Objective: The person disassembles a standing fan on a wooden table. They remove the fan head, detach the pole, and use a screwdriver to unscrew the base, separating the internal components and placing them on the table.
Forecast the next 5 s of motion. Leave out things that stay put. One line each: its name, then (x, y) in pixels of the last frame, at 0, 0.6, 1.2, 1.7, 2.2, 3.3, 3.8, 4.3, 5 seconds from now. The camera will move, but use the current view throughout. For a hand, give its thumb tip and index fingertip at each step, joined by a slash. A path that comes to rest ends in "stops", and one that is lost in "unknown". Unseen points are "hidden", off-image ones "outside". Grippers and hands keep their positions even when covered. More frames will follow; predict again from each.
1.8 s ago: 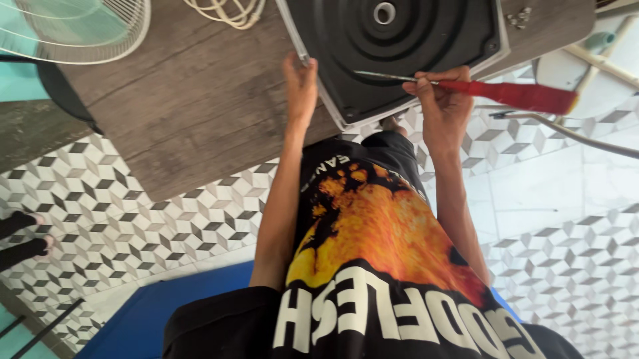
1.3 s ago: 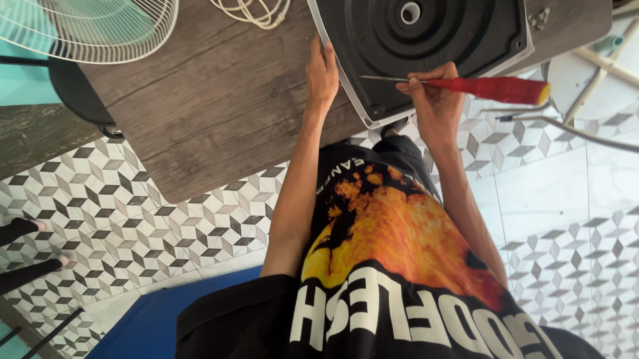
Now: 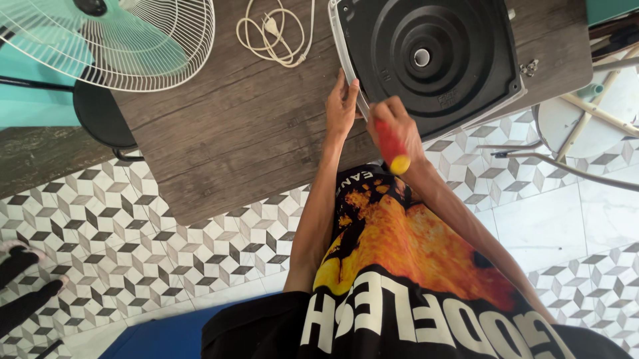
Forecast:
red-handled screwdriver: (382, 128) (360, 147) (420, 134) (426, 146) (414, 167) (418, 141) (476, 175) (554, 54) (556, 40)
black fan base weight: (423, 56) (422, 47) (403, 38) (413, 38) (420, 43) (433, 12) (442, 2) outside outside
white plastic fan base cover: (423, 59) (421, 52) (401, 42) (411, 42) (418, 47) (422, 24) stops
left hand: (354, 81)/(342, 67) (362, 73)/(354, 85) (360, 81)/(368, 98) (372, 83)/(380, 101) (379, 85)/(385, 105) (397, 63)/(414, 44) (407, 62)/(427, 41) (422, 24)/(435, 18) (413, 38)/(434, 31)
right hand: (367, 119)/(370, 115) (361, 136)/(353, 130) (409, 139)/(381, 111) (413, 149)/(407, 140) (398, 181)/(396, 182) (393, 156)/(401, 154) (444, 173)/(451, 172) (501, 88)/(509, 82) (536, 51)/(543, 45)

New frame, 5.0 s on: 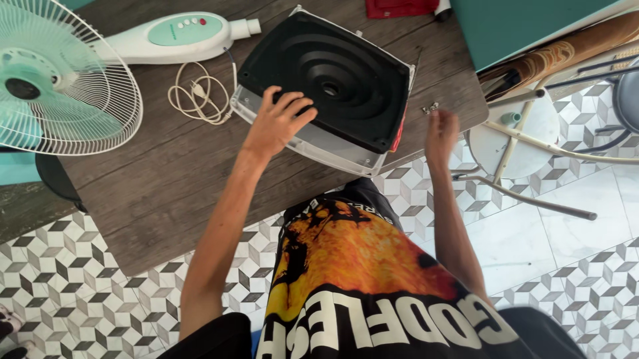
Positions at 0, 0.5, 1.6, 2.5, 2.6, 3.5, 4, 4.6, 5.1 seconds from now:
black fan base weight: (326, 82) (327, 76) (322, 61) (319, 86) (324, 85) (368, 35) (342, 17) outside outside
white plastic fan base cover: (324, 100) (324, 100) (313, 101) (304, 118) (302, 121) (310, 135) (288, 127) (287, 110) (287, 110)
left hand: (297, 117)/(312, 112) (298, 111)/(296, 96) (271, 108)/(237, 97) (242, 108)/(229, 107) (237, 115)/(230, 111) (234, 145)/(237, 140) (215, 127)/(200, 124) outside outside
right hand: (418, 118)/(425, 112) (324, 119)/(323, 104) (324, 97)/(331, 83) (312, 121)/(306, 104) (316, 117)/(313, 100) (379, 56)/(397, 34) (349, 32)/(364, 5) outside outside

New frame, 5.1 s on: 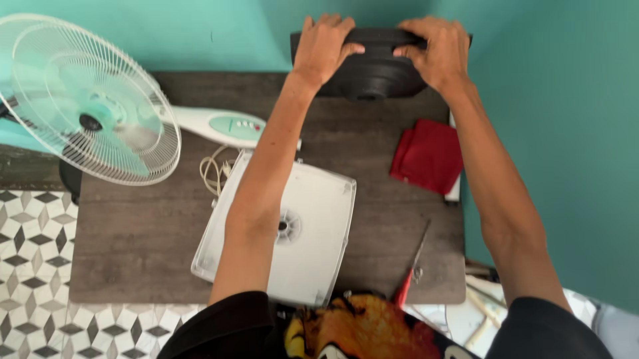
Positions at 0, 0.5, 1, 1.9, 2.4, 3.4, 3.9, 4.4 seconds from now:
black fan base weight: (375, 65) (365, 57) (360, 50) (384, 36) stops
white plastic fan base cover: (283, 226) (283, 226) (283, 226) (283, 226) (275, 218) (300, 264) (299, 172) (266, 41)
left hand: (362, 48)/(348, 29) (348, 29)/(340, 7) (319, 36)/outside (313, 114)/(318, 90) (299, 276)/(301, 256) (289, 285)/(299, 254) (278, 177)/(278, 138) (232, 41)/(212, 5)
right hand: (395, 52)/(401, 30) (388, 33)/(392, 4) (401, 19)/outside (388, 123)/(397, 102) (331, 232)/(353, 226) (375, 258)/(399, 222) (358, 172)/(379, 142) (302, 44)/(311, 41)

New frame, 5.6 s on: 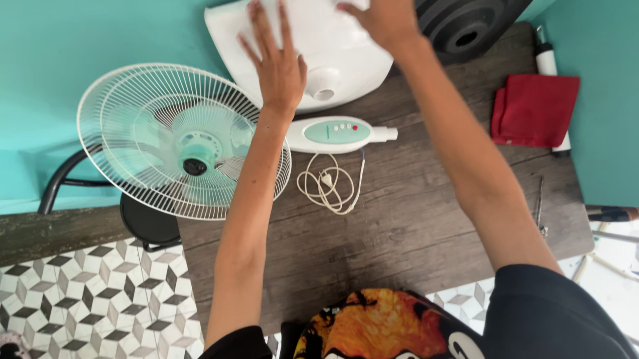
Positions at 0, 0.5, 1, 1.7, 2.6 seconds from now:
white plastic fan base cover: (315, 48) (327, 46) (311, 49) (314, 62) (419, 118)
left hand: (303, 55)/(281, 8) (327, 41)/(313, 1) (297, 47)/(275, 12) (268, 36)/(221, 13) (339, 45)/(285, 23)

